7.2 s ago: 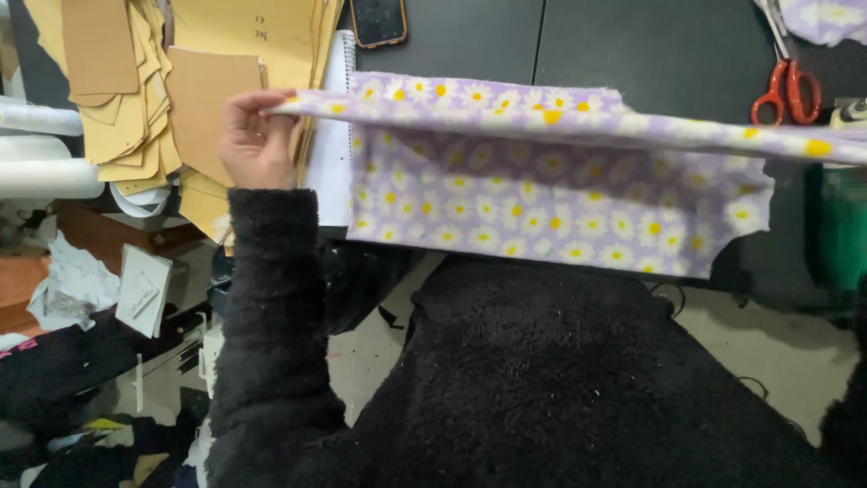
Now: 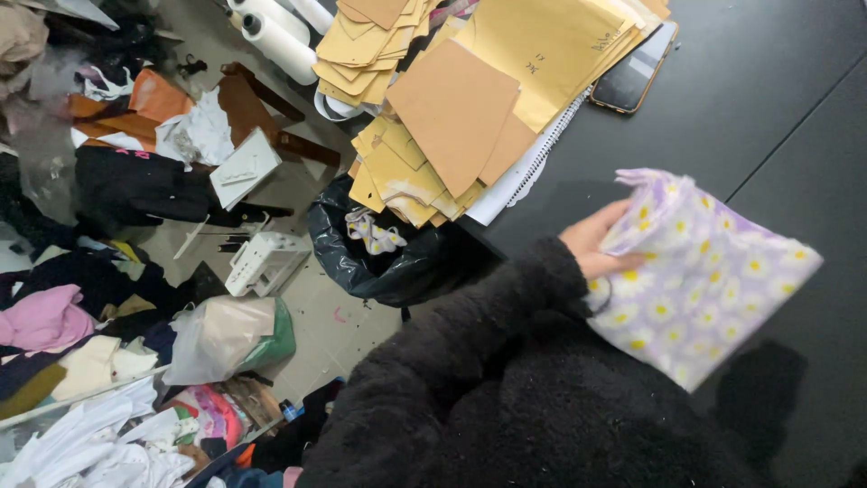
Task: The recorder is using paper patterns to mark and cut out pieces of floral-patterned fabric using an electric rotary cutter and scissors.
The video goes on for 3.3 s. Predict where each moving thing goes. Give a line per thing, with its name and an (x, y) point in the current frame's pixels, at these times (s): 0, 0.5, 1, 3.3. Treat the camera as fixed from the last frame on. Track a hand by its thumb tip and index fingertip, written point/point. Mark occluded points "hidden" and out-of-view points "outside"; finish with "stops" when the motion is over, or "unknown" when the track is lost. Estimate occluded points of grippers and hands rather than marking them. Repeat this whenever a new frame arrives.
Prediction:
cut purple daisy fabric piece: (698, 278) (480, 133) (485, 146) (485, 146)
blue and white pen: hidden hidden (771, 411) (786, 423)
left hand: (636, 263)/(642, 202) (458, 146)/(427, 88) (669, 169)/(668, 144) (620, 217)/(626, 217)

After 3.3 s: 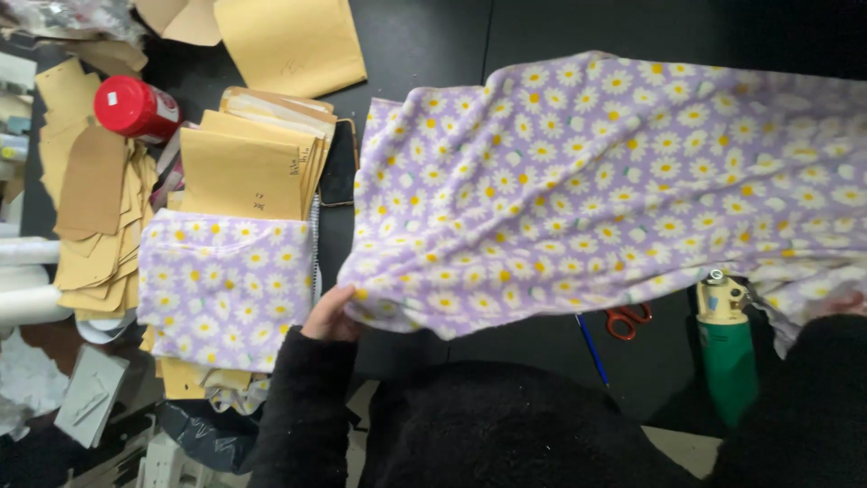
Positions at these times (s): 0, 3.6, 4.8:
large purple daisy fabric: (623, 190) (581, 160) (564, 161)
left hand: (353, 288)/(372, 273) (396, 166)/(381, 151) (373, 200)/(363, 194)
right hand: outside/(850, 261) (799, 190)/(786, 198) (808, 242)/(815, 248)

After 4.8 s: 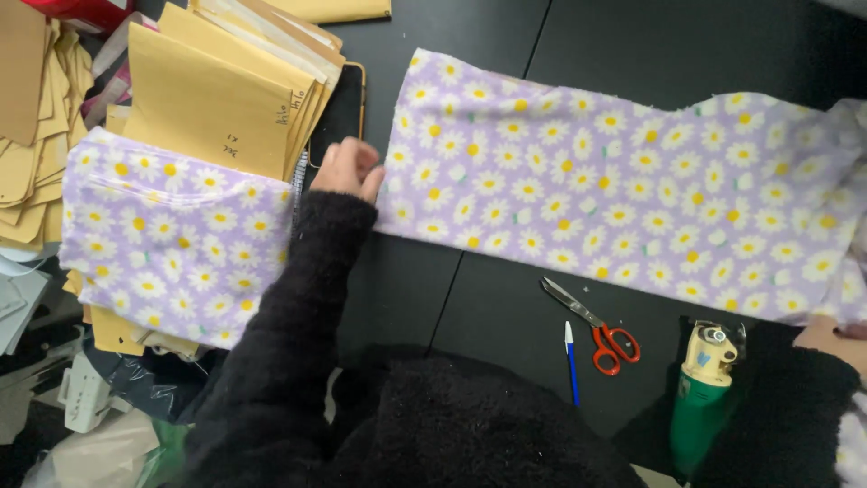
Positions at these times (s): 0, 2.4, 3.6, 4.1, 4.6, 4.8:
cut purple daisy fabric piece: (176, 241) hidden (8, 97) stops
large purple daisy fabric: (637, 197) (247, 252) stops
blue and white pen: (572, 362) (530, 344) (363, 225) (488, 295) (504, 348) (580, 355)
long taped yellow paper pattern: (214, 106) (214, 106) (319, 155) (398, 205) (398, 251) (515, 239)
right hand: (831, 316)/(834, 324) (529, 307)/(541, 316) (393, 177)/(407, 159) (482, 260)/(498, 229) (470, 331)/(497, 256) (511, 327)/(535, 265)

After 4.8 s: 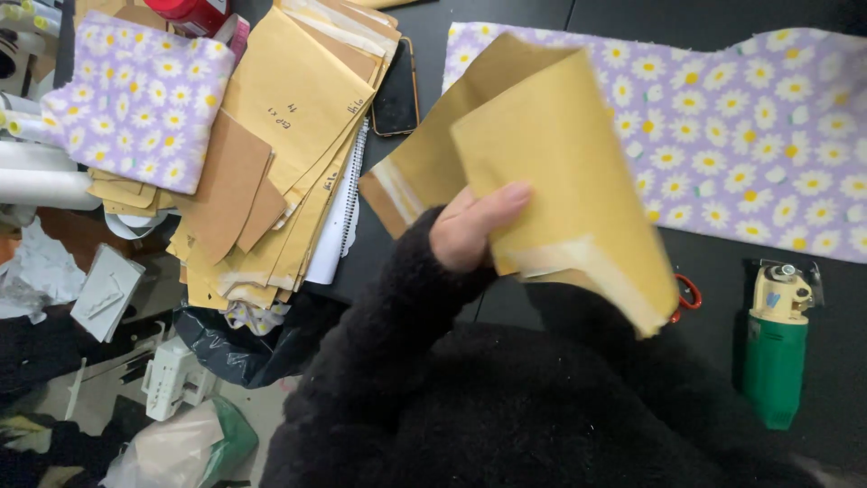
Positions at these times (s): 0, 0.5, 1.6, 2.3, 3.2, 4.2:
large purple daisy fabric: (732, 142) (732, 142) (541, 130) (529, 114) (532, 127) (808, 96)
blue and white pen: (599, 240) (810, 253) hidden (655, 221) (660, 209) hidden
long taped yellow paper pattern: (542, 176) (679, 149) (695, 147) (691, 152) (684, 161) (694, 178)
left hand: (514, 187)/(549, 164) (531, 115)/(532, 102) (589, 230)/(565, 171) (472, 183)/(446, 154) (542, 216)/(526, 164) (585, 191)/(584, 181)
right hand: (544, 262)/(562, 204) (774, 243)/(772, 203) (660, 195)/(666, 186) (645, 204)/(656, 193) (653, 206)/(650, 189) unknown

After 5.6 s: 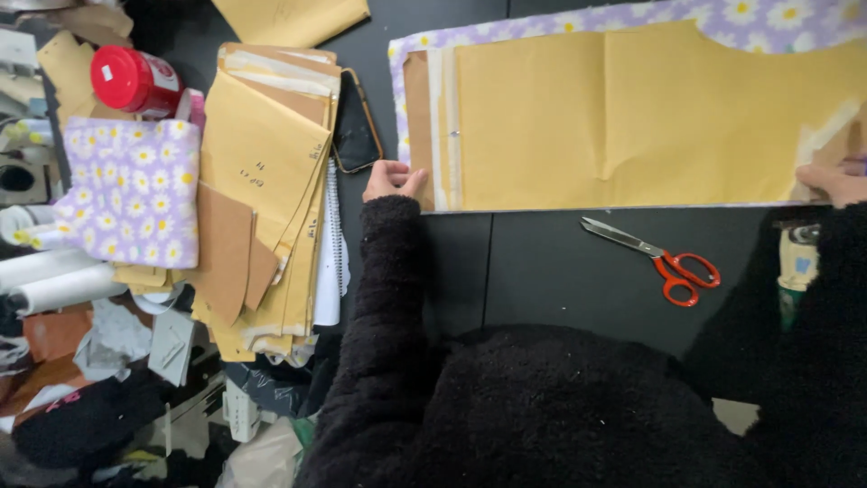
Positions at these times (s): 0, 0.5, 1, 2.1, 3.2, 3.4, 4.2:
blue and white pen: hidden hidden hidden outside (833, 207) (829, 241) (747, 80)
long taped yellow paper pattern: (616, 119) (599, 121) (612, 123) (592, 127) stops
left hand: (424, 173)/(401, 171) (424, 171)/(419, 145) (516, 166)/(530, 154) (787, 154)/(818, 146) (809, 178)/(839, 157) (826, 169)/(841, 146) (676, 170)/(671, 70)

